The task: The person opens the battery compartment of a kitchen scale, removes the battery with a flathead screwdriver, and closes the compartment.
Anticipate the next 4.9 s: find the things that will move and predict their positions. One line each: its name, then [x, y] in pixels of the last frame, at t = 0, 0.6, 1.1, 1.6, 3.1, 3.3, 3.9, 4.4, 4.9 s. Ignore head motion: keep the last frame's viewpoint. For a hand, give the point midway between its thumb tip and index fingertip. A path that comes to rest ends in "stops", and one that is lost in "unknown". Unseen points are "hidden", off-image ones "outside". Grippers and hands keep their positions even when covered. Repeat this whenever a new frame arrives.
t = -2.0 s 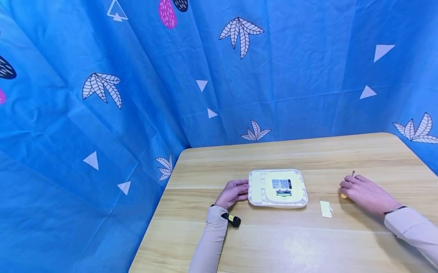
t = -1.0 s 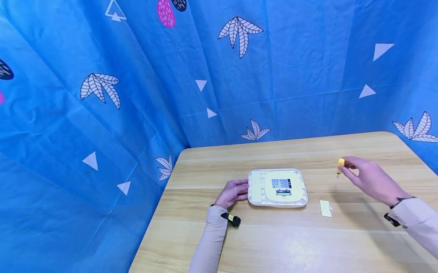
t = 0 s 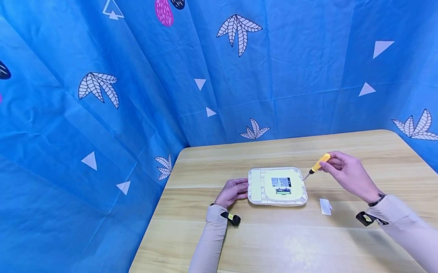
yellow-handled screwdriver: [318, 166] [308, 173] [304, 177] [303, 177] [309, 179] stops
right hand: [320, 163] [311, 170] [307, 173] [305, 174] [315, 175] stops

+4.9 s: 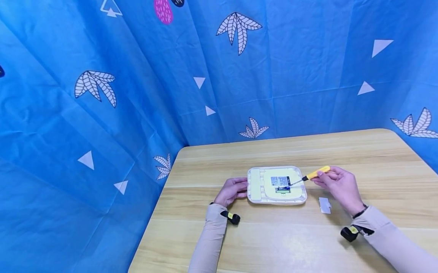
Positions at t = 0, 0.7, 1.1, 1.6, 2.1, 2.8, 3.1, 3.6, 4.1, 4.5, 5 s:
yellow-handled screwdriver: [310, 176] [306, 178] [304, 179] [300, 180] [296, 181] [309, 180] [311, 181] [311, 182] [316, 180] [331, 176] [345, 169]
right hand: [315, 173] [309, 175] [306, 177] [300, 181] [295, 182] [314, 178] [316, 179] [315, 179] [322, 178] [336, 174] [350, 168]

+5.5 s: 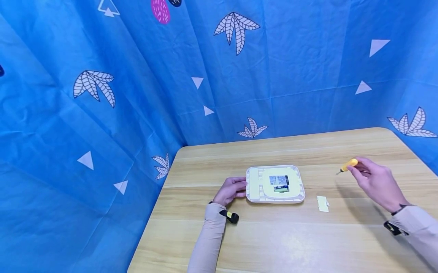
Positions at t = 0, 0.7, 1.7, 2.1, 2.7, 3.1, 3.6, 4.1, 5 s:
yellow-handled screwdriver: [347, 166] [339, 176] [340, 185] stops
right hand: [348, 167] [337, 177] [336, 191] [336, 191] [335, 191] [323, 181] [303, 180] [289, 187] [285, 190]

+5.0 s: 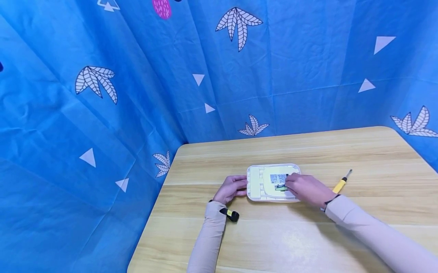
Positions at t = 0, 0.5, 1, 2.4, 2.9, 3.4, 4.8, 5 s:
green battery: [282, 189] [282, 189] [281, 188] [284, 187] [293, 185] [304, 178] [324, 168] [324, 168]
right hand: [286, 189] [289, 188] [287, 188] [289, 185] [299, 183] [309, 178] [327, 170] [328, 170]

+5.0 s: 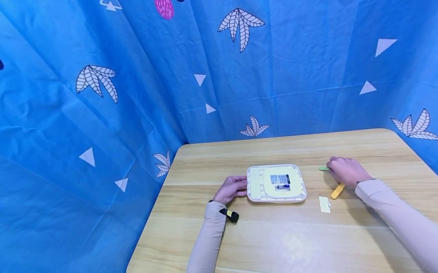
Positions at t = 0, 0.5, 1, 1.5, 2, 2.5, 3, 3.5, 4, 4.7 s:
right hand: [329, 172] [330, 173] [330, 174] [331, 175] [317, 168] [299, 175] [289, 182] [286, 188] stops

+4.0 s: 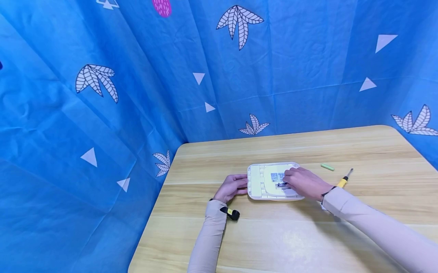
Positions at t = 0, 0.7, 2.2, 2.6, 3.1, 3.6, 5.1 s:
dark blue battery: [283, 184] [283, 184] [301, 177] [308, 174] [317, 170] [321, 171] [325, 170]
right hand: [285, 185] [286, 183] [307, 177] [314, 174] [322, 173] [328, 175] [329, 174]

